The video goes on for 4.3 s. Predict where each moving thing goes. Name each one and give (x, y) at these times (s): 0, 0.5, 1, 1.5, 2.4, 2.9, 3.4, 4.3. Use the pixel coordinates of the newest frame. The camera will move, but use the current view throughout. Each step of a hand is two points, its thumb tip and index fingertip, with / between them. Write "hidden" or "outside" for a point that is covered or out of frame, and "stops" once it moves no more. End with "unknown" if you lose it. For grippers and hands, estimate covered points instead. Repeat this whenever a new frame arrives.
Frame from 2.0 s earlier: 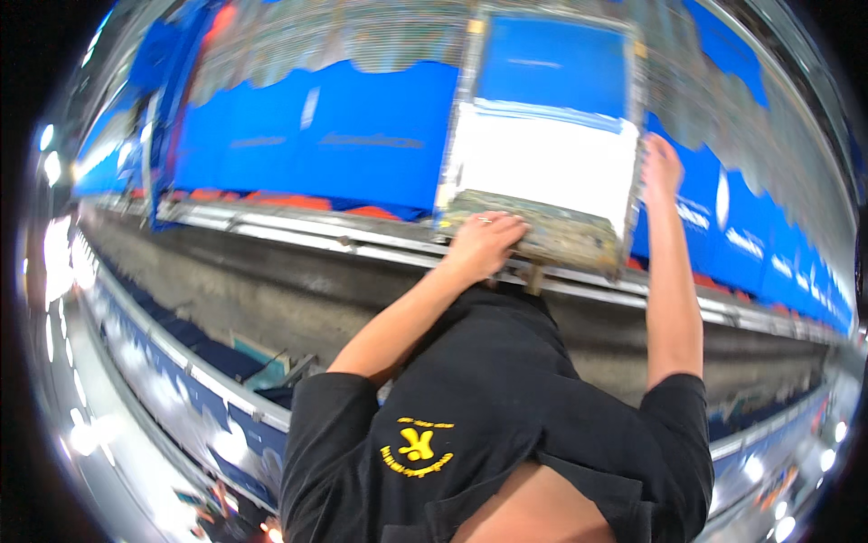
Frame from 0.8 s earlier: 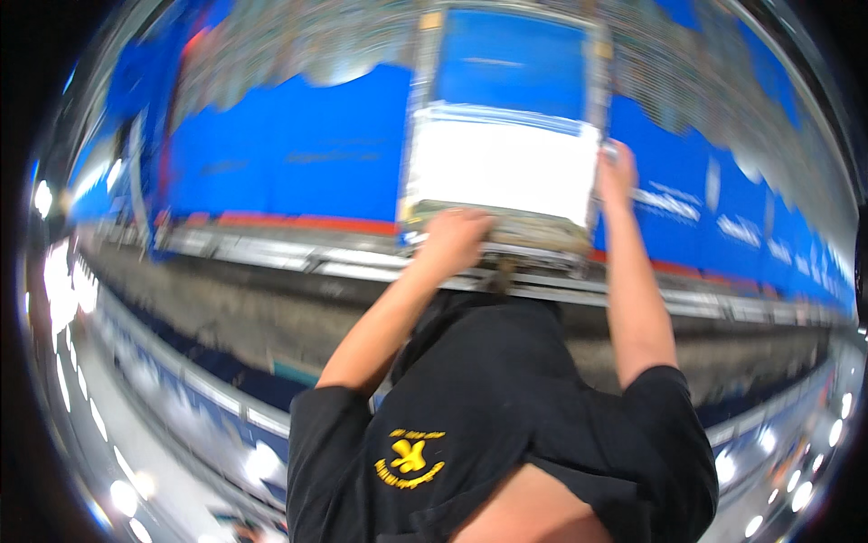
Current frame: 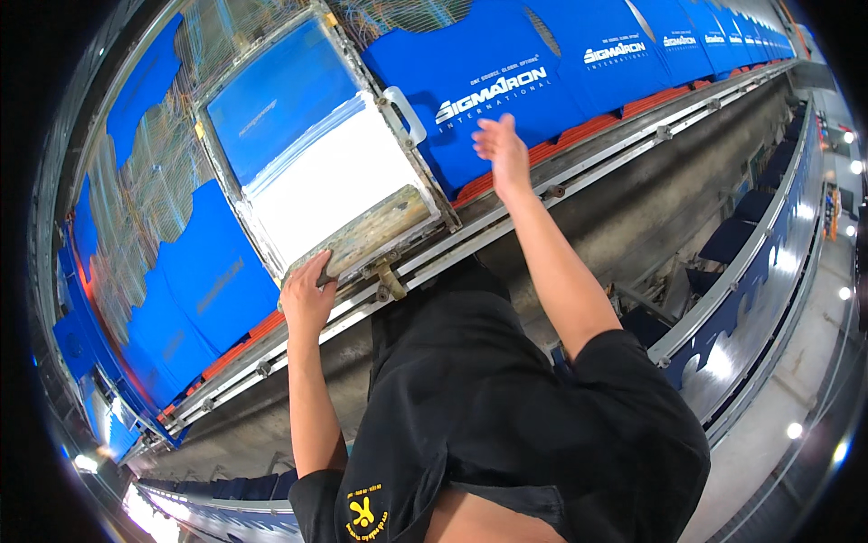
ink-stained wooden squeegee: (361, 239) (358, 240) (328, 219) (307, 139) (323, 180) (372, 261) (305, 165) (347, 233)
left hand: (329, 282)/(325, 254) (329, 284)/(327, 255) (308, 253)/(305, 230) (276, 171)/(272, 158) (300, 218)/(278, 215) (343, 308)/(321, 285) (276, 206)/(258, 215) (316, 268)/(298, 262)
right hand: (504, 114)/(474, 123) (393, 98)/(408, 83) (400, 80)/(397, 88) (401, 80)/(402, 96) (374, 158)/(374, 143) (435, 242)/(418, 228) (359, 139)/(362, 124) (405, 200)/(397, 190)

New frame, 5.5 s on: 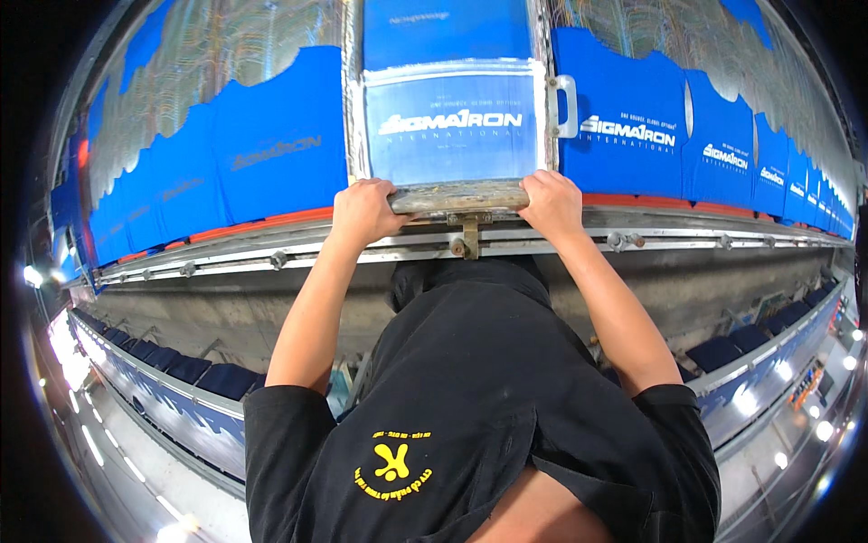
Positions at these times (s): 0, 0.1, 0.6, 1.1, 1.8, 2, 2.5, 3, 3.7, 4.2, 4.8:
metal screen-printing frame with blue mesh and white ink: (450, 88) (450, 88) (450, 88) (460, 88) (446, 81) (386, 77) (288, 110) (303, 113) (281, 115) stops
ink-stained wooden squeegee: (458, 198) (462, 178) (469, 166) (457, 71) (446, 201) (385, 203) (272, 214) (266, 117) (274, 112) (281, 203) (264, 181)
left hand: (413, 209)/(389, 196) (424, 197)/(394, 185) (459, 174)/(426, 157) (445, 81)/(425, 71) (423, 222)/(433, 193) (365, 220)/(371, 193) (266, 231)/(267, 206) (252, 129)/(259, 116) (243, 133)/(233, 125) (249, 223)/(242, 207) (230, 202)/(224, 189)
right hand: (513, 200)/(530, 190) (502, 192)/(528, 174) (503, 145)/(527, 146) (572, 77)/(567, 81) (566, 48)/(566, 51) (510, 48)/(515, 51) (377, 78)/(391, 75) (375, 83)/(386, 83) (312, 109)/(327, 88) (337, 204)/(328, 189) (319, 183)/(315, 165)

